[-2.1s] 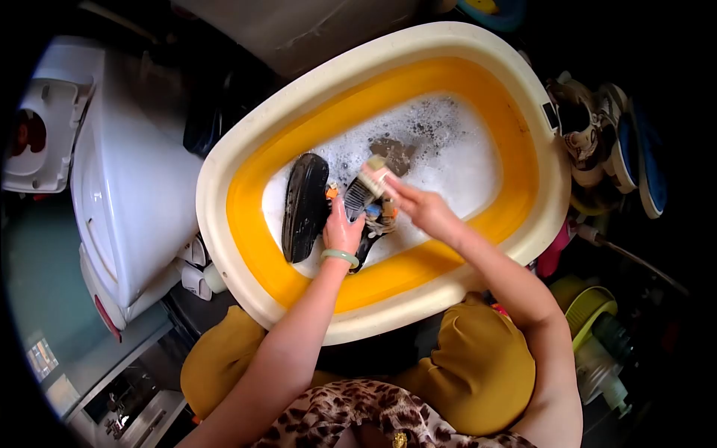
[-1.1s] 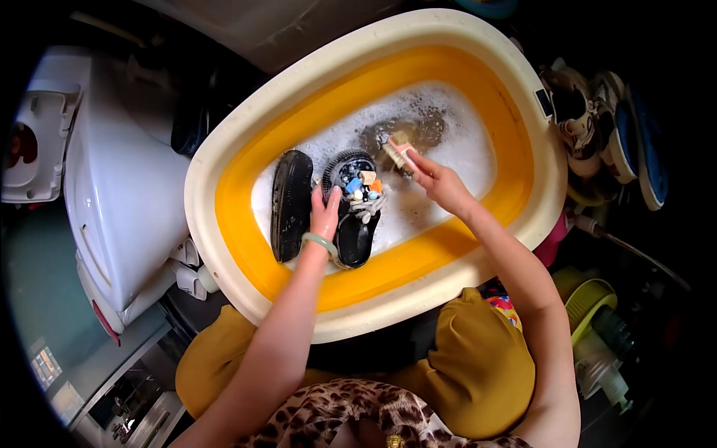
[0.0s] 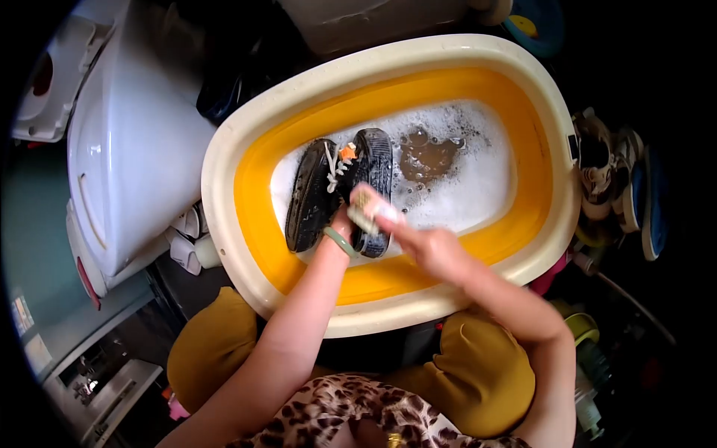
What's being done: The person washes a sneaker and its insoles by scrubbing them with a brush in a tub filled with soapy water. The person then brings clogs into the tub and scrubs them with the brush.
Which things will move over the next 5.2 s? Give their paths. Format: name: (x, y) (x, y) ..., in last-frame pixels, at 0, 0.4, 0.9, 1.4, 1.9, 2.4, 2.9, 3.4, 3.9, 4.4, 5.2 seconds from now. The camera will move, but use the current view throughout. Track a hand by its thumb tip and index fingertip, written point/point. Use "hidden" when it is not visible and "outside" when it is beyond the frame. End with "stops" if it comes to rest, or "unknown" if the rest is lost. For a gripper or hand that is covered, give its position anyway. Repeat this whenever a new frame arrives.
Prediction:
black clog with laces and charms: (370, 183) (366, 196) (368, 192) (411, 159) (412, 163) (413, 165) (402, 148) (397, 153) (399, 146) (384, 144) (395, 146)
pink scrub brush: (374, 209) (388, 169) (448, 130) (473, 198) (484, 197) (469, 168) (468, 127) (463, 127) (481, 141) (453, 148) (455, 180)
left hand: (349, 175)/(364, 181) (347, 173)/(364, 176) (355, 177)/(367, 179) (413, 146)/(424, 143) (421, 155)/(422, 155) (414, 153)/(427, 147) (419, 123)/(429, 112) (413, 126)/(423, 119) (410, 123)/(424, 118) (401, 125)/(414, 113) (402, 133)/(419, 140)
right hand: (394, 226)/(372, 205) (404, 185)/(385, 164) (446, 141)/(442, 123) (472, 221)/(474, 192) (491, 207)/(482, 185) (470, 169)/(466, 150) (470, 141)/(470, 115) (462, 138)/(460, 118) (479, 162)/(483, 133) (477, 177)/(462, 151) (489, 181)/(457, 175)

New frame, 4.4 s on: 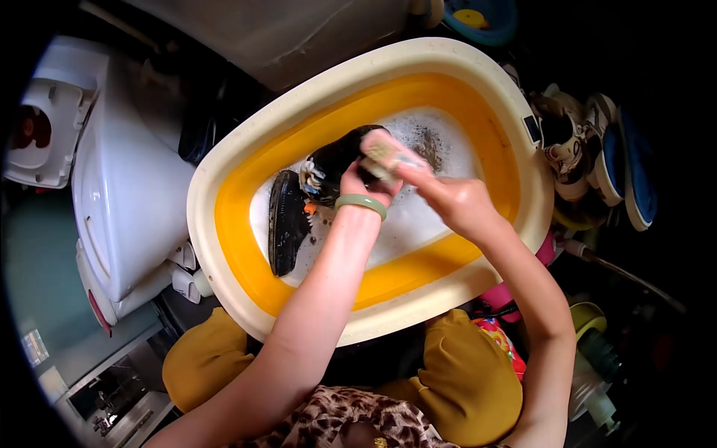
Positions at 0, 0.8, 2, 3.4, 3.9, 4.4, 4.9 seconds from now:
black clog with laces and charms: (337, 164) (348, 164) (351, 216) (364, 188) (360, 194) (359, 190) (370, 171)
pink scrub brush: (389, 156) (410, 186) (360, 163) (339, 208) (391, 155) (387, 164) (362, 169)
left hand: (350, 143)/(362, 130) (352, 151)/(372, 154) (334, 206)/(347, 207) (329, 206)/(310, 181) (329, 200)/(323, 172) (319, 199)/(306, 183) (324, 172)/(301, 155)
right hand: (422, 178)/(394, 157) (447, 181)/(409, 181) (369, 173)/(354, 156) (361, 219)/(339, 201) (392, 173)/(380, 153) (386, 183)/(376, 158) (367, 190)/(350, 165)

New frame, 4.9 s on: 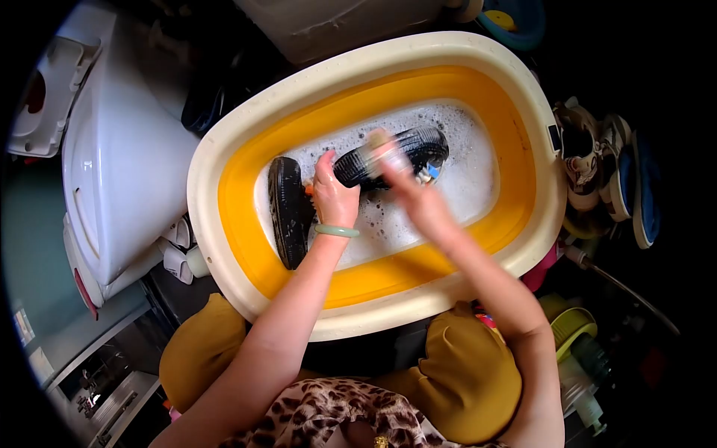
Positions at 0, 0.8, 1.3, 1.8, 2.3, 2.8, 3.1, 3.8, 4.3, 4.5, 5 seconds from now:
black clog with laces and charms: (392, 159) (361, 172) (379, 156) (379, 166) (379, 165) (391, 158) (383, 164) (384, 171) (382, 170) (382, 163) (379, 164)
pink scrub brush: (387, 156) (449, 136) (432, 157) (440, 137) (457, 142) (373, 146) (397, 178) (377, 133) (393, 130) (391, 186) (462, 137)
left hand: (343, 155)/(321, 135) (355, 174)/(340, 169) (350, 133)/(361, 131) (385, 155)/(395, 152) (360, 149)/(370, 143) (364, 141)/(377, 137) (358, 138)/(376, 139) (354, 139)/(372, 133) (347, 136)/(368, 131) (344, 136)/(365, 135) (341, 133)/(359, 131)
right hand: (389, 179)/(375, 151) (443, 150)/(441, 125) (437, 169)/(425, 149) (438, 149)/(433, 128) (450, 151)/(451, 131) (378, 152)/(367, 134) (410, 195)/(394, 176) (385, 138)/(373, 121) (395, 139)/(383, 123) (404, 202)/(384, 183) (451, 143)/(454, 126)

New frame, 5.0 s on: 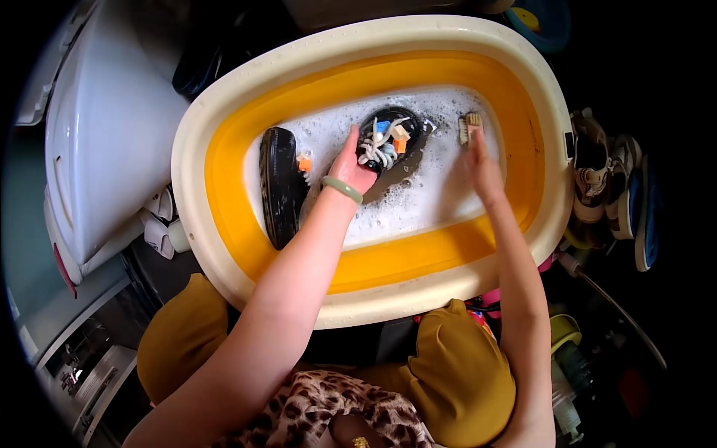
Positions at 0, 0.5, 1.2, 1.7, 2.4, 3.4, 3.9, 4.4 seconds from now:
black clog with laces and charms: (383, 147) (391, 146) (385, 150) (377, 151) (367, 144) (381, 149) (375, 146) (374, 148)
pink scrub brush: (472, 130) (385, 166) (387, 172) (383, 163) (455, 108) (386, 128) (376, 134) (375, 171)
left hand: (346, 109)/(365, 110) (362, 125)/(370, 124) (365, 132)/(369, 130) (362, 133)/(367, 134) (345, 121)/(358, 120) (368, 129)/(373, 126) (354, 124)/(362, 120) (348, 128)/(359, 125)
right hand: (459, 134)/(465, 117) (394, 184)/(378, 159) (387, 186)/(375, 159) (389, 175)/(375, 153) (441, 118)/(437, 95) (391, 139)/(379, 117) (381, 148)/(367, 124) (380, 191)/(364, 166)

